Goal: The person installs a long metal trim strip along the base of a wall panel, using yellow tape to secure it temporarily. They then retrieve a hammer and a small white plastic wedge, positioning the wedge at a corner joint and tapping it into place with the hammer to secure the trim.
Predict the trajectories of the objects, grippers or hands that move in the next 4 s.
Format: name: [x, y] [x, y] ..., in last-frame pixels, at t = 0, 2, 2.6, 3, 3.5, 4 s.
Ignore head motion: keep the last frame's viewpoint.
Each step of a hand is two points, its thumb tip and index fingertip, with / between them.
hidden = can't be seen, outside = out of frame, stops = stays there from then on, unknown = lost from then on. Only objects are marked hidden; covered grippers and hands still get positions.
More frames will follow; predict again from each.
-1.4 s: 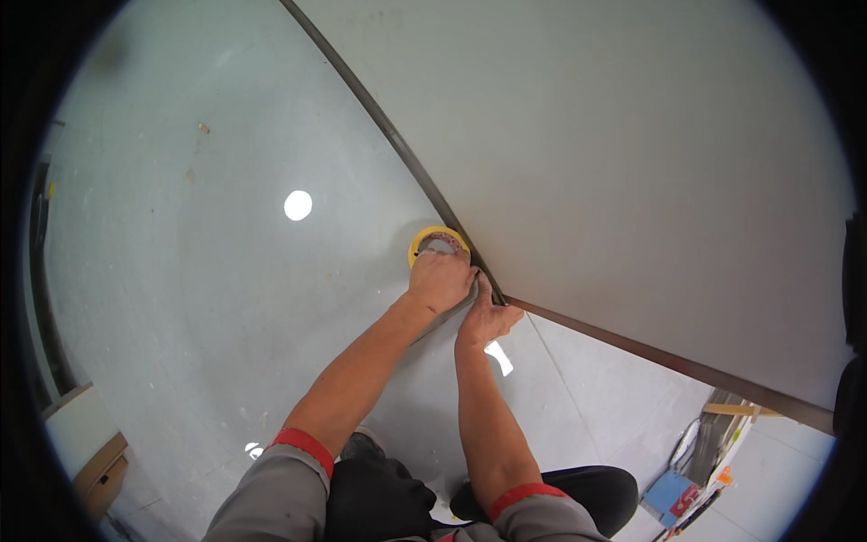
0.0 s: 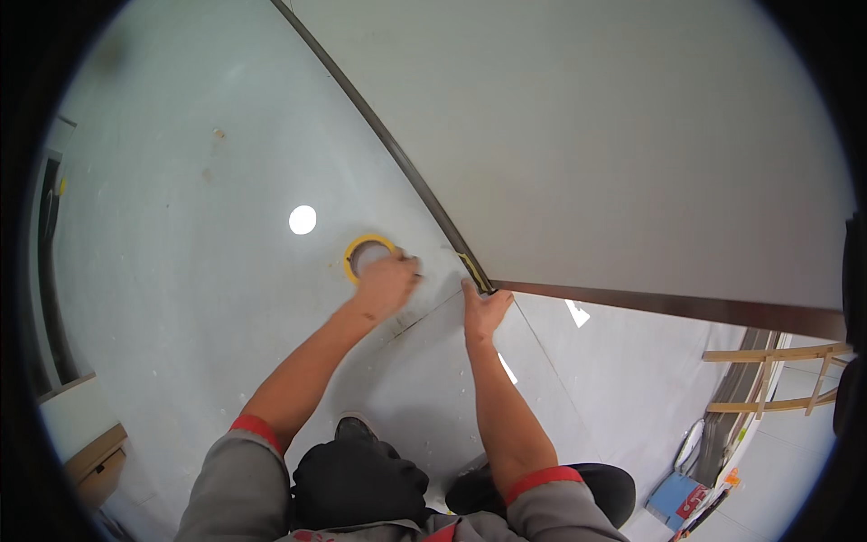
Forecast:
yellow tape roll: [371, 259] [354, 250] stops
left hand: [416, 283]/[408, 273] [462, 276]/[455, 264] [445, 247]/[448, 241] [454, 246]/[460, 239] [406, 224]/[409, 222] [412, 205]/[415, 202]
right hand: [470, 286]/[501, 279] [510, 275]/[513, 254] [511, 273]/[516, 256] [505, 271]/[511, 252] [511, 288]/[517, 271] [518, 287]/[519, 269]

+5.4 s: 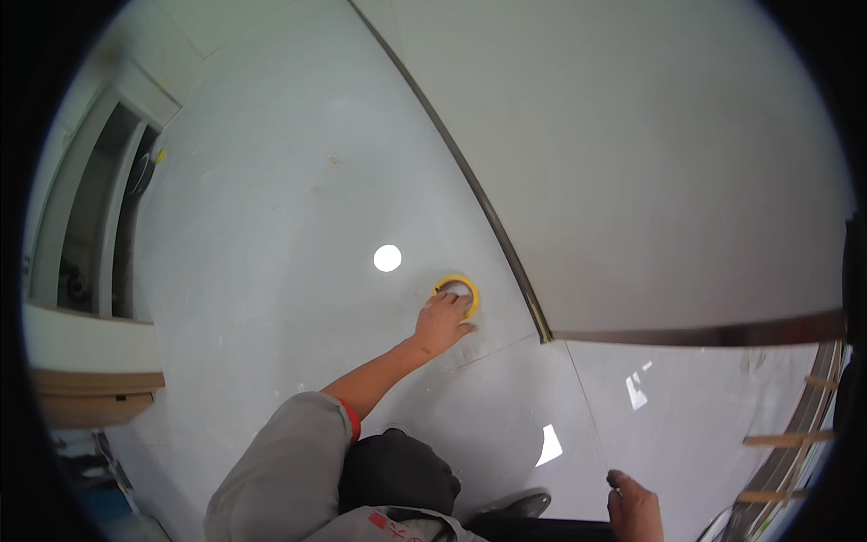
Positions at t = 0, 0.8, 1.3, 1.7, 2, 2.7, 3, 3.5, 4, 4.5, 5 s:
yellow tape roll: [455, 297] [439, 429] [442, 494] outside outside [328, 525] outside [767, 330] [816, 249] [812, 198] [816, 177]
left hand: [472, 327]/[467, 307] [457, 485]/[481, 471] outside/[479, 535] outside unknown
right hand: [618, 490]/[614, 479] [574, 517]/[576, 507] outside outside unknown

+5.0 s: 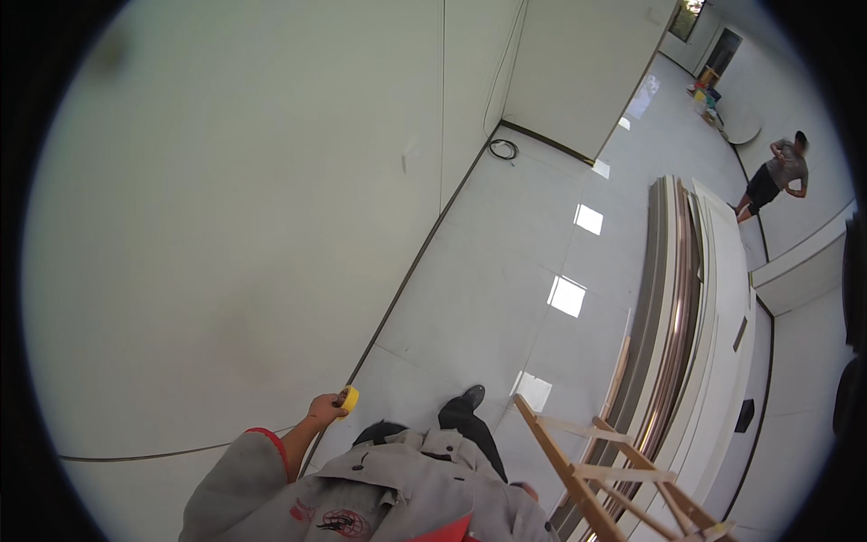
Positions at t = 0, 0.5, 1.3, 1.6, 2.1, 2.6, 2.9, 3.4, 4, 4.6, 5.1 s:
yellow tape roll: [348, 400] [394, 380] [443, 277] [482, 260] [492, 247] [499, 248] [499, 250] [492, 247] [493, 239] [494, 239] [499, 243]
left hand: [347, 415]/[342, 406] [398, 388]/[388, 387] [451, 280]/[442, 286] [492, 260]/[482, 267] [503, 248]/[494, 255] [511, 249]/[502, 256] [510, 252]/[501, 258] [504, 248]/[496, 255] [503, 239]/[494, 247] [505, 241]/[497, 247] [510, 244]/[502, 250]
right hand: [513, 487]/[512, 486] [607, 326]/[604, 326] [598, 202]/[596, 207] [600, 169]/[598, 174] [596, 155]/[594, 160] [592, 150]/[590, 155] [591, 150]/[589, 155] [582, 148]/[580, 153] [592, 151]/[590, 156] stops

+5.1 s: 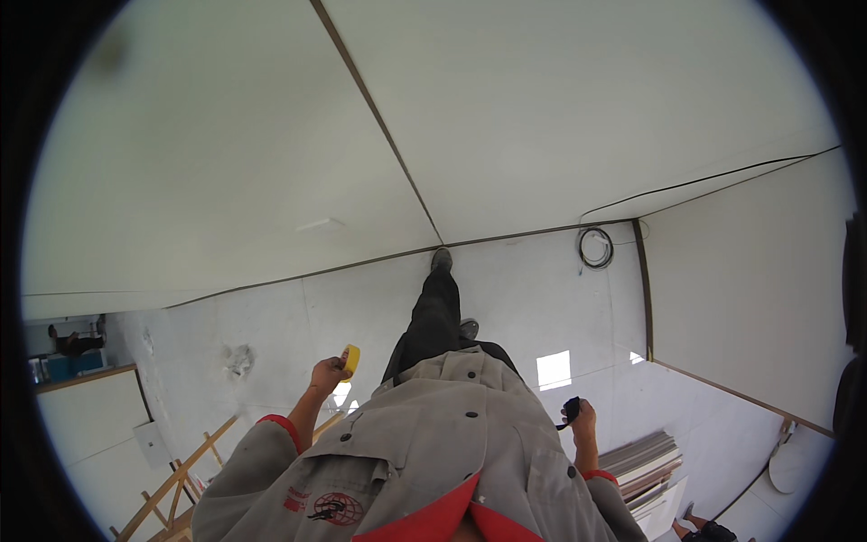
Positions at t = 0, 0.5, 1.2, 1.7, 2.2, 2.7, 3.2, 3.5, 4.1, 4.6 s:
yellow tape roll: [349, 360] [347, 361] [328, 358] [339, 396] [385, 462] [371, 476] [387, 501] [398, 507] [430, 528] outside
left hand: [349, 375]/[345, 367] [348, 374]/[345, 368] [324, 372]/[321, 366] [337, 411]/[331, 405] [390, 475]/[383, 472] [376, 489]/[371, 485] [390, 511]/[387, 508] [403, 517]/[401, 515] [431, 533]/[428, 531] outside
right hand: [572, 404]/[567, 402] [571, 410]/[567, 406] [545, 428]/[543, 424] [558, 414]/[552, 414] [581, 403]/[580, 398] [539, 400]/[533, 396] [460, 390]/[461, 389] [440, 386]/[441, 386] [491, 381]/[487, 378] [415, 451]/[413, 449]

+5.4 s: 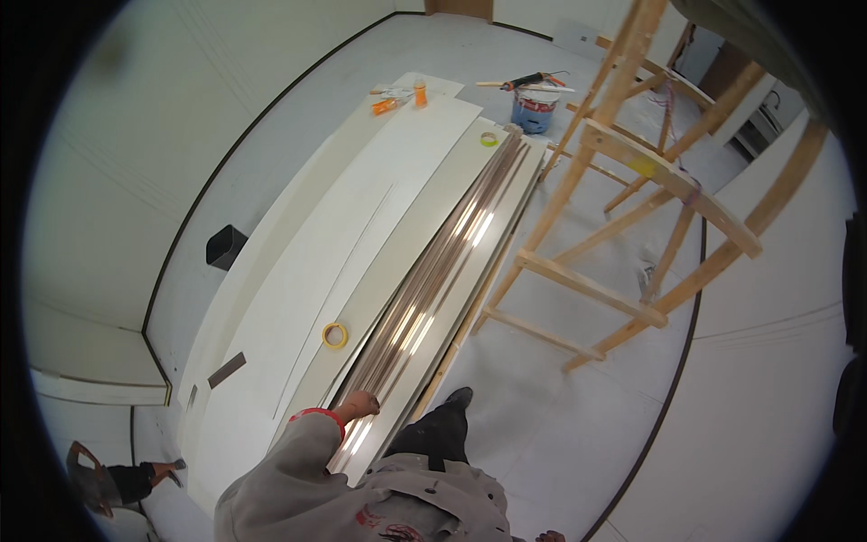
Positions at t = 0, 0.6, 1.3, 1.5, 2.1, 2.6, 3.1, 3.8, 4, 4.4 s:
left hand: [378, 412]/[377, 408] [437, 411]/[434, 408] [568, 474]/[565, 469] [583, 500]/[582, 493] outside outside outside outside outside outside
right hand: [545, 539]/[541, 535] outside outside outside outside outside outside outside outside outside

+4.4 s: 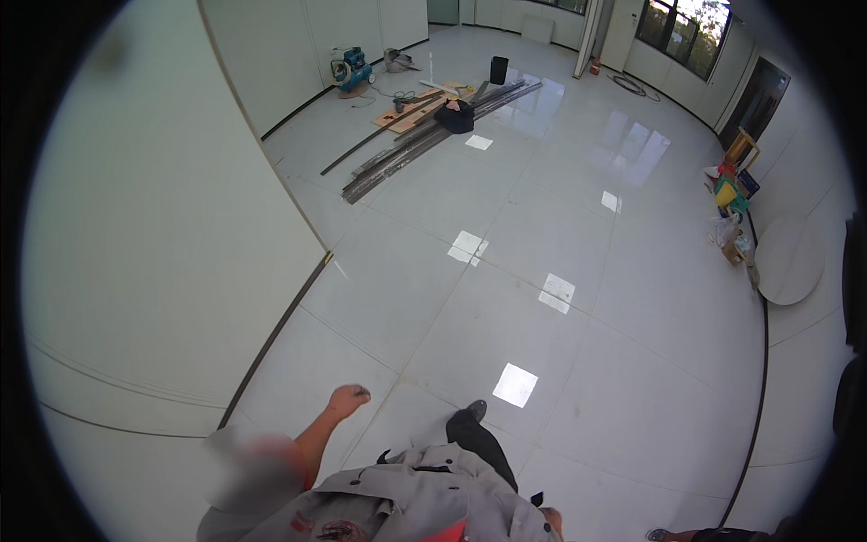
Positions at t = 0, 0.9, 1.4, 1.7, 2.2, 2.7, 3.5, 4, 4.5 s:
left hand: [368, 400]/[365, 397] [435, 147]/[432, 155] [458, 146]/[458, 152] [465, 118]/[464, 122] [480, 78]/[479, 82] [486, 83]/[487, 86] [466, 90]/[464, 92] [435, 103]/[431, 104] [429, 109]/[427, 110]
right hand: [543, 507]/[540, 505] [584, 230]/[582, 238] [584, 127]/[582, 130] [572, 107]/[571, 109] [573, 104]/[574, 105] [542, 59]/[542, 62] [498, 78]/[496, 78] [479, 89]/[474, 88] [478, 89]/[477, 90]

